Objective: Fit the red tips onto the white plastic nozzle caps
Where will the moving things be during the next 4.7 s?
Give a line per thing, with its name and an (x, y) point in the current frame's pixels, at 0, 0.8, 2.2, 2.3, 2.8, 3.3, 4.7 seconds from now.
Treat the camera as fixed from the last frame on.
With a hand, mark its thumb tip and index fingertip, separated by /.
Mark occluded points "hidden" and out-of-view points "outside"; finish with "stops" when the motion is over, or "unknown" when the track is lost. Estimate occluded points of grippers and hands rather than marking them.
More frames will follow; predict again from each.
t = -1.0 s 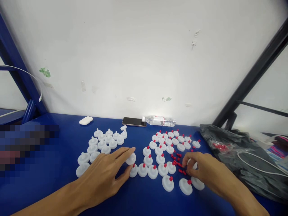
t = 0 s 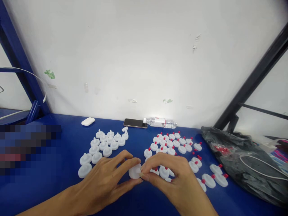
white nozzle cap: (135, 172) (137, 190) (212, 150) (210, 155) (207, 159) hidden (208, 159)
white nozzle cap: (114, 145) (114, 145) hidden hidden hidden (123, 153) (134, 171)
small red tip: (162, 168) (135, 209) hidden hidden hidden hidden (212, 155)
left hand: (138, 177)/(140, 163) (128, 189)/(144, 181) (119, 147)/(121, 140) (119, 148)/(120, 141) (119, 149)/(121, 143) (121, 152)/(125, 147) (137, 178)/(141, 151)
right hand: (142, 173)/(141, 177) outside/(122, 170) (219, 146)/(214, 149) (213, 148)/(210, 153) (203, 155)/(201, 154) (203, 160)/(198, 161) (140, 172)/(140, 175)

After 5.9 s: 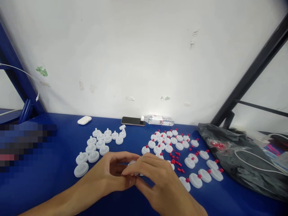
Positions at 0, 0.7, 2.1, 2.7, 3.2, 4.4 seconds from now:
white nozzle cap: (133, 165) hidden (199, 159) (202, 162) stops
white nozzle cap: (119, 140) (119, 140) (122, 153) (124, 154) (125, 156) (131, 161)
left hand: (137, 181)/(143, 162) (135, 190)/(141, 191) (121, 153)/(127, 152) (121, 155)/(131, 149) (123, 155)/(132, 152) (132, 166)/(138, 156)
right hand: (135, 176)/(121, 179) (129, 182)/(118, 184) (200, 153)/(194, 149) (203, 150)/(198, 152) (204, 156)/(200, 157) (140, 161)/(135, 163)

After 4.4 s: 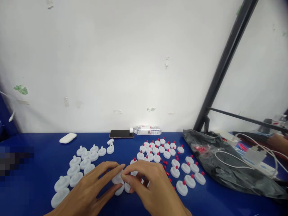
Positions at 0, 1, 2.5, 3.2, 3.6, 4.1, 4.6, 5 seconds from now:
white nozzle cap: (118, 178) (119, 195) (111, 171) stops
white nozzle cap: (85, 163) (85, 163) hidden hidden (101, 161) (106, 163) (109, 183) (109, 182)
small red tip: hidden (117, 208) (112, 165) stops
left hand: (118, 183)/(124, 171) (103, 202)/(119, 192) (97, 159)/(99, 153) (92, 162)/(96, 160) (95, 159)/(97, 164) (109, 165)/(116, 160) (114, 183)/(119, 180) (115, 185)/(119, 184)
right hand: (125, 177)/(120, 179) outside/(107, 180) (169, 170)/(163, 171) (170, 172)/(163, 176) (164, 162)/(162, 168) (145, 169)/(141, 168) (121, 187)/(119, 193) (119, 187)/(118, 192)

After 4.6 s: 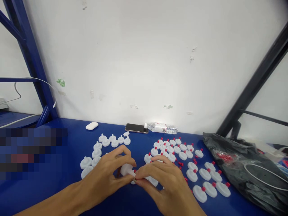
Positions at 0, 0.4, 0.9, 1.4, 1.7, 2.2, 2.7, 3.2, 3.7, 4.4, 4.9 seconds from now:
white nozzle cap: (127, 170) (127, 169) (131, 169) (131, 172) (133, 171) (132, 170) (172, 156) (184, 169) stops
white nozzle cap: (106, 156) (106, 156) (106, 156) (106, 156) (106, 156) hidden hidden hidden hidden (119, 153) (130, 156)
small red tip: (135, 172) (135, 172) (134, 175) (134, 178) (133, 180) (158, 164) (175, 152) hidden hidden hidden hidden
left hand: (131, 170)/(136, 169) (132, 172)/(135, 172) (138, 173)/(143, 165) (141, 183)/(145, 176) (134, 187)/(145, 170) (134, 187)/(144, 179) (122, 155)/(127, 152) (108, 156)/(116, 154) (109, 156)/(116, 157) (118, 156)/(127, 150) (131, 164)/(139, 154)
right hand: (138, 176)/(137, 180) (137, 175)/(137, 180) (143, 170)/(138, 178) (139, 176)/(135, 180) (138, 174)/(132, 179) (134, 179)/(130, 181) (175, 153)/(172, 154) (184, 163)/(179, 164) (187, 165)/(180, 161) (191, 178)/(185, 181) (167, 161)/(162, 164)

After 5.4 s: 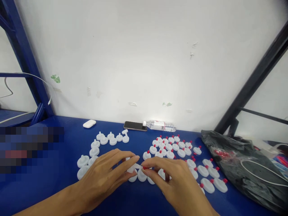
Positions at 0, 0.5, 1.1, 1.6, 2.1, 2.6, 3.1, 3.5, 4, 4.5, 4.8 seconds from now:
white nozzle cap: (131, 166) (138, 179) (151, 164) (179, 151) (182, 151) (169, 162) (169, 160) (166, 162) stops
white nozzle cap: (113, 142) (113, 142) (113, 142) (115, 143) (117, 144) (119, 145) (119, 145) (119, 148) (121, 151) (130, 163) (131, 168)
small red tip: (144, 168) (140, 187) (149, 177) hidden hidden hidden hidden hidden hidden hidden hidden
left hand: (129, 170)/(137, 160) (125, 182)/(139, 175) (111, 170)/(127, 170) (114, 146)/(116, 139) (116, 150)/(120, 145) (110, 155)/(122, 147) (113, 155)/(123, 145) (117, 154)/(126, 144) (119, 152)/(124, 149) (129, 168)/(136, 158) (129, 172)/(139, 161)
right hand: (146, 171)/(140, 170) (137, 193)/(136, 158) (146, 178)/(141, 154) (172, 157)/(173, 143) (175, 150)/(172, 149) (168, 154)/(165, 162) (173, 155)/(169, 161) (187, 169)/(184, 174) (179, 162)/(177, 168) (145, 168)/(137, 163) (141, 173)/(134, 163)

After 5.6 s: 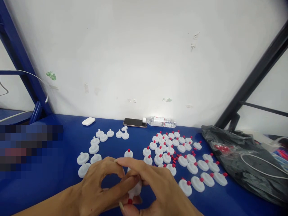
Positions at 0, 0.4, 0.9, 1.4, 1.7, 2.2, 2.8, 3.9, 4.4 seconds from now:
white nozzle cap: (135, 188) (136, 182) (137, 165) (128, 168) (129, 168) (134, 165) (135, 168) (140, 157) (138, 162)
small red tip: (130, 202) (130, 194) (132, 178) (127, 179) (128, 176) (132, 176) (133, 179) hidden (139, 157)
left hand: (125, 184)/(138, 179) (126, 177)/(136, 177) (125, 173)/(132, 143) (139, 168)/(146, 158) (139, 164)/(144, 158) (136, 165)/(145, 151) (135, 185)/(144, 160) (130, 155)/(134, 163) (123, 149)/(128, 151)
right hand: (127, 202)/(114, 161) (132, 194)/(116, 162) (135, 179)/(127, 148) (118, 188)/(117, 164) (122, 182)/(115, 165) (134, 177)/(122, 162) (136, 181)/(122, 164) (150, 157)/(142, 158) (149, 156)/(139, 151)

